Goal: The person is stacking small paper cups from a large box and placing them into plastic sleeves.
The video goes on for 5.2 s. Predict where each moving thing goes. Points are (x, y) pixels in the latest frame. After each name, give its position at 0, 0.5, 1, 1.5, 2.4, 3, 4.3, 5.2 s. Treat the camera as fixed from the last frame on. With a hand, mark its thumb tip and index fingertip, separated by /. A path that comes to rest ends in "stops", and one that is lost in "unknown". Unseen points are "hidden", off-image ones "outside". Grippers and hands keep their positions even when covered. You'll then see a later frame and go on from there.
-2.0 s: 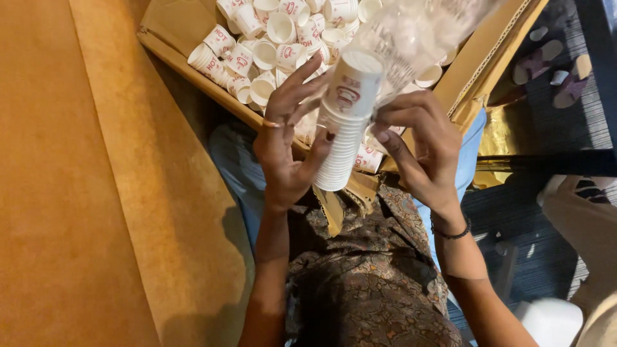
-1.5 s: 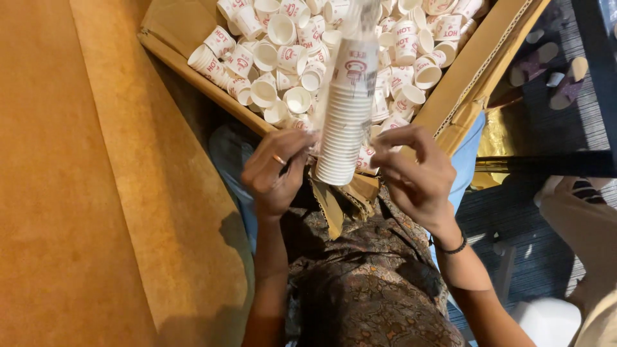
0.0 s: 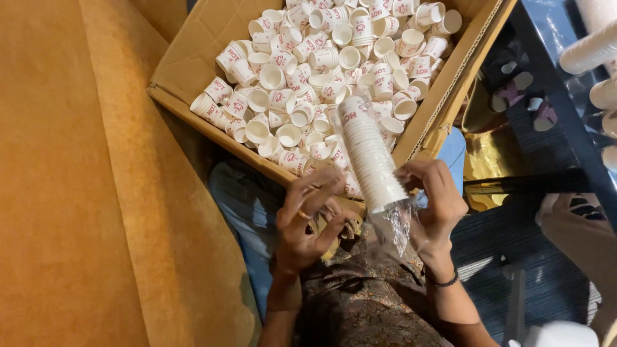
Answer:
tall stack of paper cups: (369, 156) (360, 173) (351, 164) (416, 186) hidden hidden hidden hidden
clear plastic sleeve: (376, 173) (366, 183) (351, 164) (416, 186) hidden hidden hidden hidden
left hand: (349, 211)/(339, 183) (378, 218)/(372, 179) (364, 210)/(367, 170) (403, 256)/(424, 241) (219, 315)/(231, 321) (314, 137)/(321, 145) (338, 137)/(308, 86) (334, 123)/(316, 101)
right hand: (387, 190)/(405, 169) (385, 223)/(402, 193) (367, 240)/(369, 207) (430, 231)/(424, 189) unknown

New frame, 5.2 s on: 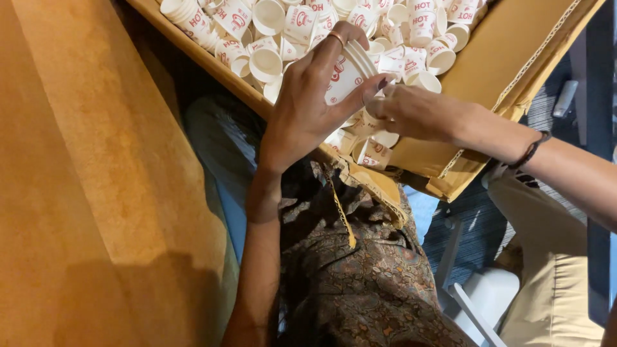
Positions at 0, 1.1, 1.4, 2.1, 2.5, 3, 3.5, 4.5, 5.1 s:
stack of nested paper cups: (347, 75) (351, 69) (353, 72) (357, 69) (349, 98) (352, 90) (340, 74) (344, 74) (339, 55)
white paper cup: hidden (446, 14) (372, 57) hidden hidden hidden hidden hidden hidden
short stack of paper cups: hidden hidden hidden (417, 29) (384, 77) hidden hidden hidden hidden
short stack of paper cups: hidden hidden hidden hidden hidden hidden hidden (415, 36) (355, 32)
left hand: (382, 78)/(365, 39) (381, 81)/(359, 15) (377, 87)/(369, 19) (380, 71)/(367, 19) (377, 119)/(370, 41) (380, 112)/(365, 58) (370, 81)/(340, 45) (372, 79)/(348, 26) (359, 74)/(340, 22)
right hand: (376, 126)/(381, 112) (455, 49)/(443, 49) (389, 76)/(386, 35) (423, 34)/(416, 18) (389, 63)/(372, 30) (368, 82)/(352, 85) (357, 122)/(374, 124) (409, 30)/(403, 31) (364, 29)/(353, 16)

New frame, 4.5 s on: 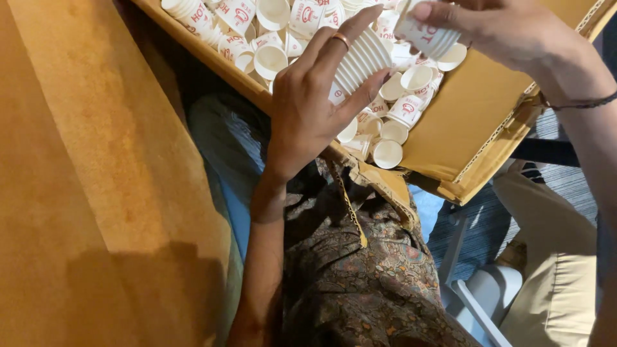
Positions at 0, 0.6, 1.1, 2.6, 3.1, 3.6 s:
stack of nested paper cups: (355, 67) (349, 46) (358, 47) (360, 53) (367, 53) (372, 61)
short stack of paper cups: (429, 27) (368, 22) hidden hidden hidden hidden
left hand: (384, 73)/(362, 14) (371, 67)/(351, 10) (374, 59)/(351, 0) (382, 65)/(365, 2) (387, 64)/outside (395, 72)/(386, 13)
right hand: (423, 20)/(416, 21) (375, 18)/(362, 4) unknown

